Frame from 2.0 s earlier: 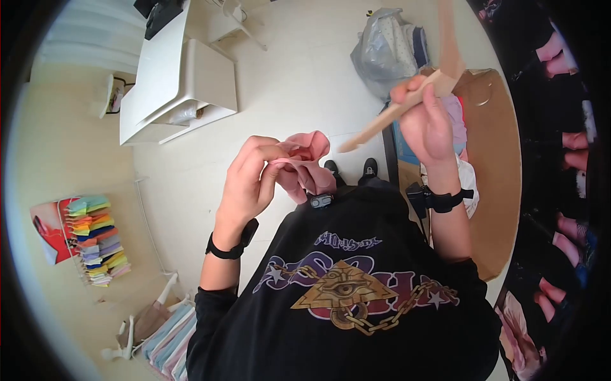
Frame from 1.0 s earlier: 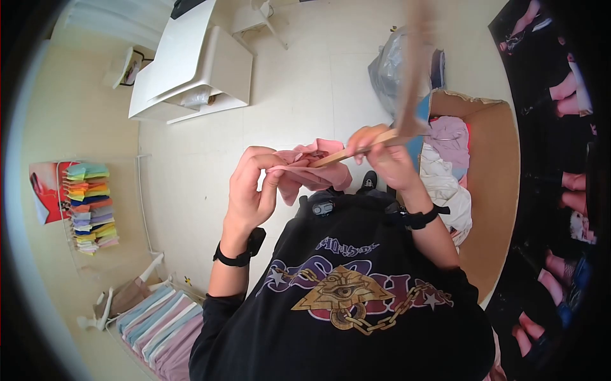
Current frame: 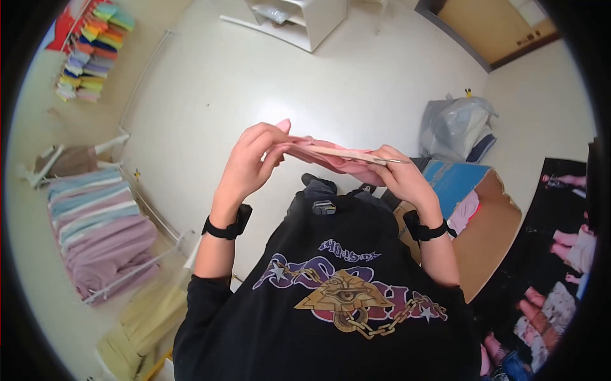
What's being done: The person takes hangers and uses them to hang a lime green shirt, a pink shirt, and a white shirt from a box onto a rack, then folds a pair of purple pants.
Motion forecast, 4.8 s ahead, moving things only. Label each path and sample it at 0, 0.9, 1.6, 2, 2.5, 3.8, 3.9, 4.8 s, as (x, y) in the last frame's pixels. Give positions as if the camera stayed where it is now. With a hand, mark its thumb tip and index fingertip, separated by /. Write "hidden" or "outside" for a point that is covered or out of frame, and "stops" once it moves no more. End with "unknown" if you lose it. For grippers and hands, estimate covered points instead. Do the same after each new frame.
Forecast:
pink shirt: (334, 162) (187, 185) (139, 175) (115, 157) (101, 134) (69, 99) (67, 98) (71, 95)
wooden hanger: (353, 155) (135, 157) (94, 177) (78, 157) (70, 140) (50, 95) stops
left hand: (286, 147)/(287, 144) (130, 210)/(131, 210) (103, 195)/(103, 193) (82, 172)/(81, 171) (70, 155)/(70, 155) (72, 127)/(73, 128) stops
right hand: (375, 165)/(368, 161) (137, 148)/(142, 147) (94, 171)/(96, 170) (79, 148)/(79, 146) (78, 113)/(80, 111) (52, 99)/(53, 96) (51, 99)/(51, 96) (52, 120)/(54, 116)

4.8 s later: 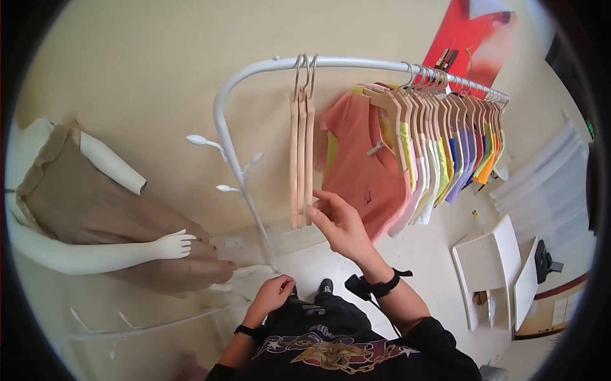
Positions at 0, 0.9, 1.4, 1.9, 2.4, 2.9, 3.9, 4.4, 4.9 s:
wooden hanger: (310, 107) (430, 138) (467, 329) outside hidden hidden hidden hidden hidden
left hand: (292, 284)/(292, 282) (308, 292)/(306, 291) (447, 327)/(450, 314) (475, 378)/(471, 380) outside unknown
right hand: (310, 214)/(313, 199) (421, 258)/(411, 246) (442, 368)/(438, 362) outside outside unknown

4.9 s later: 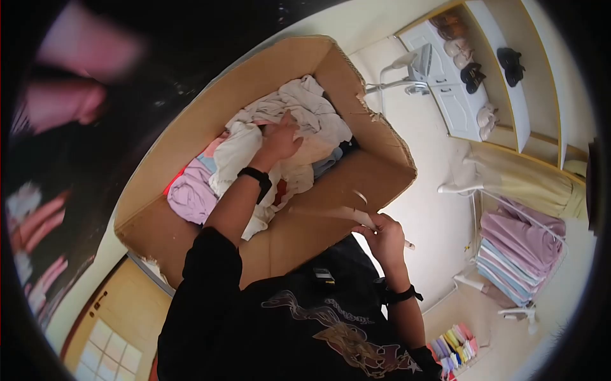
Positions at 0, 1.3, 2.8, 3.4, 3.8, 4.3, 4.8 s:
wooden hanger: (358, 216) (380, 220) (510, 275) (421, 225) (412, 193) (391, 212) (467, 269)
off-white shirt: (304, 107) (259, 310) (385, 291) (344, 248) (318, 252) (340, 242) (385, 260)
left hand: (299, 139)/(295, 129) (251, 336)/(254, 346) (300, 321)/(323, 315) (299, 300)/(307, 299) (277, 313)/(276, 313) (333, 235)/(346, 220) (379, 218)/(387, 214)
right hand: (355, 229)/(364, 217) (370, 236)/(365, 221) (464, 290)/(467, 286) (406, 230)/(398, 226) (395, 209)/(394, 211) (369, 238)/(383, 238) (438, 277)/(449, 283)

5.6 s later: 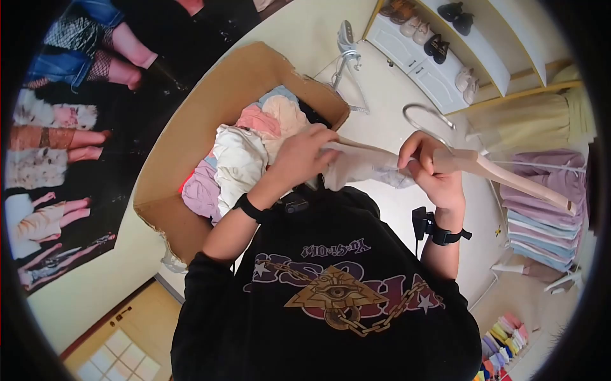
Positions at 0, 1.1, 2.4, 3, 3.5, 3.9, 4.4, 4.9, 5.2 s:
wooden hanger: (458, 160) (340, 118) (174, 174) (146, 211) (221, 168) (446, 171) (558, 273) (525, 299) (531, 301)
off-white shirt: (361, 167) (278, 155) (224, 189) (217, 182) (278, 133) (413, 163) (534, 279) (518, 291) (516, 298)
left hand: (332, 155)/(334, 140) (260, 134)/(249, 134) (170, 205)/(162, 192) (150, 234)/(142, 220) (202, 184)/(201, 166) (345, 149)/(356, 138) (545, 249)/(552, 239) (525, 279)/(530, 278) (530, 285)/(535, 286)
right hand: (413, 167)/(430, 171) (343, 131)/(356, 129) (255, 146)/(250, 135) (268, 105)/(264, 108) (341, 109)/(348, 106) (439, 198)/(449, 193) (531, 286)/(535, 285) (504, 310)/(509, 309) (511, 316)/(510, 318)

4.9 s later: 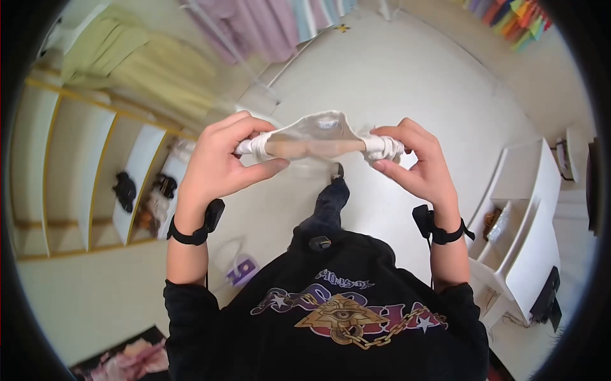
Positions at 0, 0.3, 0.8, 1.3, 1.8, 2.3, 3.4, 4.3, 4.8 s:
wooden hanger: (310, 149) (364, 29) outside outside outside outside hidden outside outside
off-white shirt: (320, 138) (373, 74) (409, 24) outside outside outside outside stops
left hand: (272, 159)/(268, 133) (333, 33)/(331, 13) outside outside outside outside outside outside outside
right hand: (378, 162)/(377, 138) (418, 56)/(424, 53) (453, 25)/(453, 29) outside outside outside outside outside outside

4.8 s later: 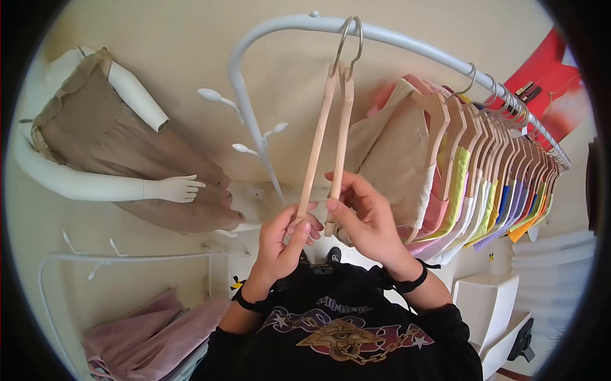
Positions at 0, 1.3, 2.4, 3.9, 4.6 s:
wooden hanger: (347, 90) outside outside hidden hidden
left hand: (308, 223)/(313, 205) (429, 379)/(429, 376) outside unknown
right hand: (327, 205)/(326, 179) outside outside unknown

